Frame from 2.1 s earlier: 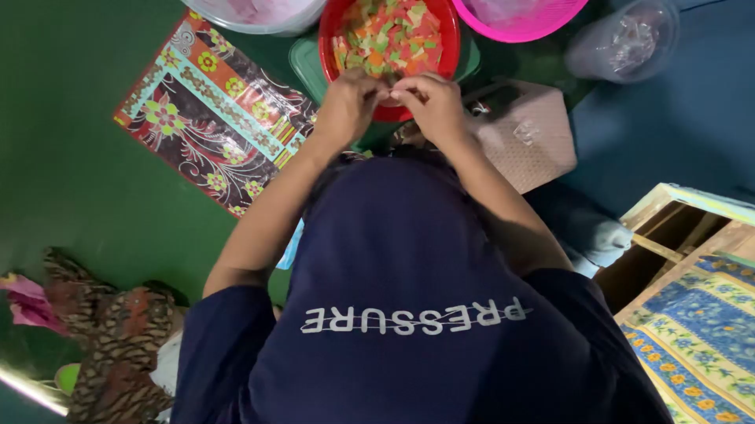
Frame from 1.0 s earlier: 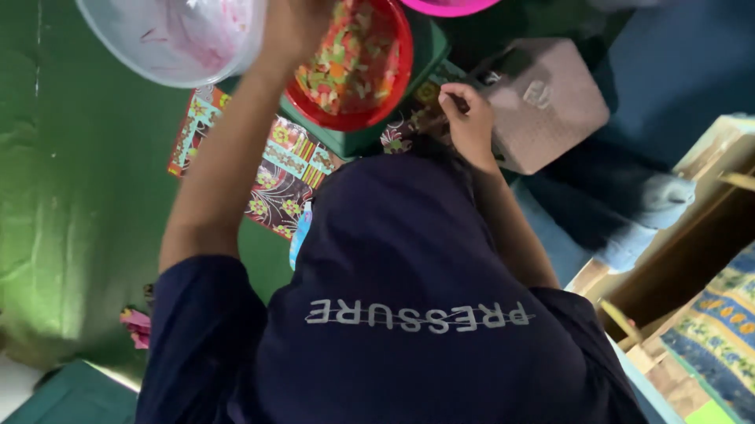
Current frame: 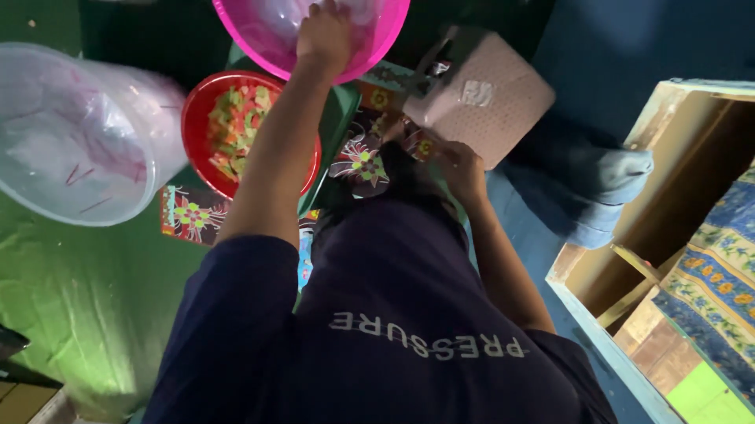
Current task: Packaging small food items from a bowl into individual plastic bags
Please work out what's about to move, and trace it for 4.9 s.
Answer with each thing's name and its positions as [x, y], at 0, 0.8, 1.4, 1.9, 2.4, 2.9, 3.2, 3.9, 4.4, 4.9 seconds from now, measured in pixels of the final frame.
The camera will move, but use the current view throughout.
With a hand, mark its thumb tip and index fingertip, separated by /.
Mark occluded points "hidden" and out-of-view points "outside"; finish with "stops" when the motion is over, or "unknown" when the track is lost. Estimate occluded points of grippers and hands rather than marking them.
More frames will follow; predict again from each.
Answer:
small clear plastic bag: [342, 12] [340, 98] [307, 131] [306, 161] [312, 161] [303, 162] [282, 163] [275, 168] [290, 150] [303, 143]
handful of colorful food pieces: hidden hidden hidden hidden hidden hidden hidden [265, 159] [250, 196] [251, 190]
left hand: [346, 34]/[340, 12] [298, 145]/[301, 149] [270, 195]/[273, 193] [240, 218]/[243, 219] [263, 215]/[263, 211] [268, 228]/[262, 215] [238, 231]/[237, 220] [227, 233]/[223, 228] [232, 208]/[223, 202] [251, 199]/[235, 196]
right hand: [438, 155]/[439, 146] [346, 120]/[345, 124] [279, 158]/[284, 146] [252, 210]/[234, 205] [263, 204]/[266, 196] [267, 206]/[268, 198] [255, 181]/[253, 171] [259, 164]/[266, 166] [243, 189]/[232, 184] [262, 184]/[240, 169]

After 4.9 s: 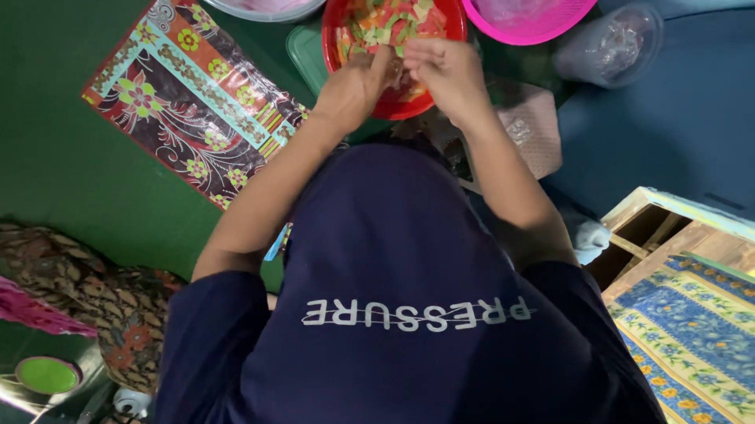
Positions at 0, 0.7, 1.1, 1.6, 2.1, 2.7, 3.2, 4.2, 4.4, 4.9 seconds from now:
small clear plastic bag: [396, 75] [387, 74] [392, 67] outside outside outside stops
small clear plastic bag: hidden hidden hidden hidden hidden outside outside [366, 96] [371, 99] [393, 88]
left hand: [394, 80]/[384, 67] [394, 90]/[389, 81] [396, 68]/[398, 67] outside [394, 110]/[392, 102] [391, 123]/[388, 117] [386, 104]/[390, 92] [369, 101]/[367, 98] [382, 108]/[372, 106] [385, 101]/[392, 93]
right hand: [427, 70]/[406, 44] [399, 87]/[399, 77] [409, 85]/[425, 53] [480, 90]/[482, 83] [503, 1]/outside outside [503, 3]/[498, 8] [370, 91]/[377, 87] [377, 93]/[380, 88] [402, 83]/[405, 88]

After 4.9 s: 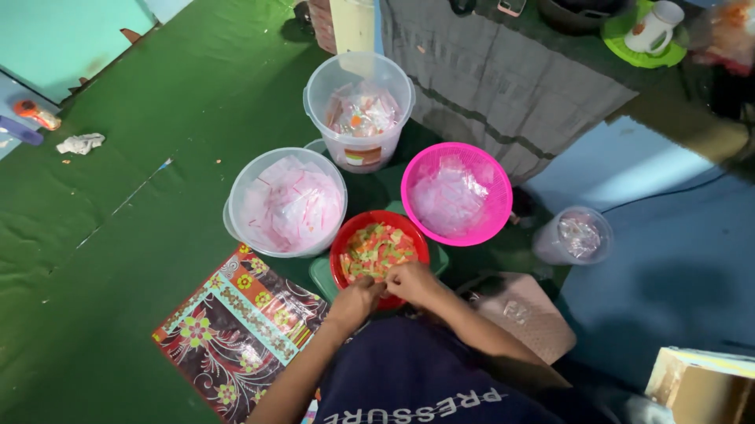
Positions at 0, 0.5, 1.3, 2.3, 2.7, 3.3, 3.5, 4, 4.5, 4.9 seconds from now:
small clear plastic bag: [381, 286] [366, 286] [353, 285] [374, 274] [377, 272] [375, 274] [374, 273] [379, 278] hidden hidden
handful of colorful food pieces: hidden hidden [410, 245] [399, 261] [384, 267] hidden hidden hidden hidden hidden
left hand: [377, 296]/[382, 290] [366, 298]/[366, 295] [347, 293]/[349, 289] [361, 276]/[361, 271] [375, 271]/[367, 265] [372, 280]/[364, 265] [375, 279]/[371, 255] [379, 286]/[377, 286] [370, 208]/[373, 208] [394, 274]/[402, 275]
right hand: [386, 282]/[389, 284] [384, 273]/[380, 253] [416, 238]/[404, 237] [403, 258]/[396, 254] [387, 261]/[378, 254] [378, 286]/[376, 271] [382, 278]/[380, 274] [383, 283]/[382, 280] [424, 271]/[425, 263] [452, 259]/[452, 258]

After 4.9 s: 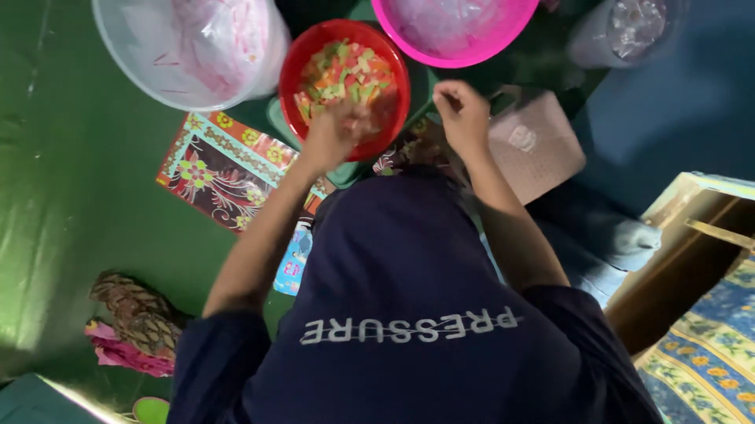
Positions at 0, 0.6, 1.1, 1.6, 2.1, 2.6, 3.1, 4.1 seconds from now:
small clear plastic bag: hidden outside [402, 30] [366, 125] [326, 133] [328, 144] [344, 144] [300, 158]
left hand: [357, 122]/[368, 123] [341, 172]/[341, 166] [342, 156]/[337, 146] [358, 135]/[351, 139] [316, 138]/[316, 136] [338, 149]/[334, 148] [340, 154]/[345, 147] [301, 165]/[303, 159]
right hand: [437, 93]/[437, 91] [443, 29]/[434, 25] [422, 36]/[423, 31] [384, 110]/[381, 107] [388, 79]/[394, 79] [330, 142]/[336, 137] [350, 141]/[354, 138] [354, 124]/[351, 111]

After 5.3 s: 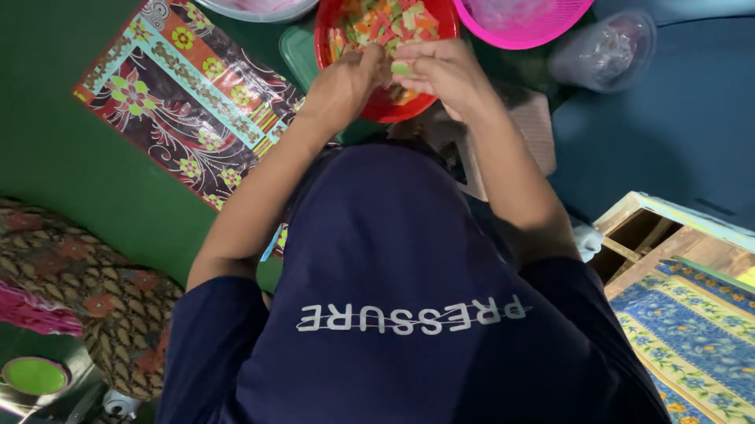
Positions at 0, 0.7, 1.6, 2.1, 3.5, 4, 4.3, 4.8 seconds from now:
small clear plastic bag: [387, 73] [387, 69] [410, 36] hidden hidden hidden hidden hidden
small clear plastic bag: hidden hidden hidden hidden outside [386, 91] [373, 101] [352, 105]
left hand: [384, 79]/[376, 67] [390, 85]/[386, 47] [402, 30]/[403, 29] [431, 37]/[432, 37] [378, 114]/[379, 105] [386, 112]/[387, 105] [357, 98]/[355, 90] [356, 108]/[352, 101]
right hand: [413, 68]/[396, 56] [393, 82]/[396, 73] [426, 77]/[437, 55] [492, 63]/[498, 52] outside [391, 72]/[390, 59] [389, 78]/[409, 49] [354, 105]/[361, 94]

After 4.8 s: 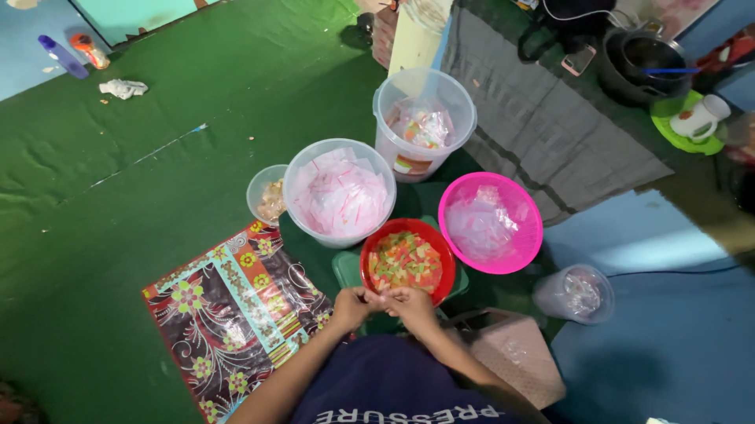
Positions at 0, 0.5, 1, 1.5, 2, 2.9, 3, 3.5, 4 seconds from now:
small clear plastic bag: [380, 300] [402, 294] [378, 293] [374, 292] [398, 283] [403, 280] [403, 281] [403, 275] [402, 284]
left hand: [383, 303]/[379, 298] [396, 306]/[405, 297] [370, 302]/[369, 300] [373, 296]/[372, 290] [386, 285]/[390, 285] [399, 274]/[392, 266] [394, 280]/[394, 264] [405, 284]/[400, 258] [402, 291]/[405, 289]
right hand: [383, 298]/[387, 293] [410, 297]/[408, 294] [397, 291]/[397, 261] [404, 270]/[406, 264] [424, 270]/[416, 267] [409, 283]/[410, 272] [409, 285]/[410, 275] [411, 278]/[409, 279] [407, 286]/[407, 284]

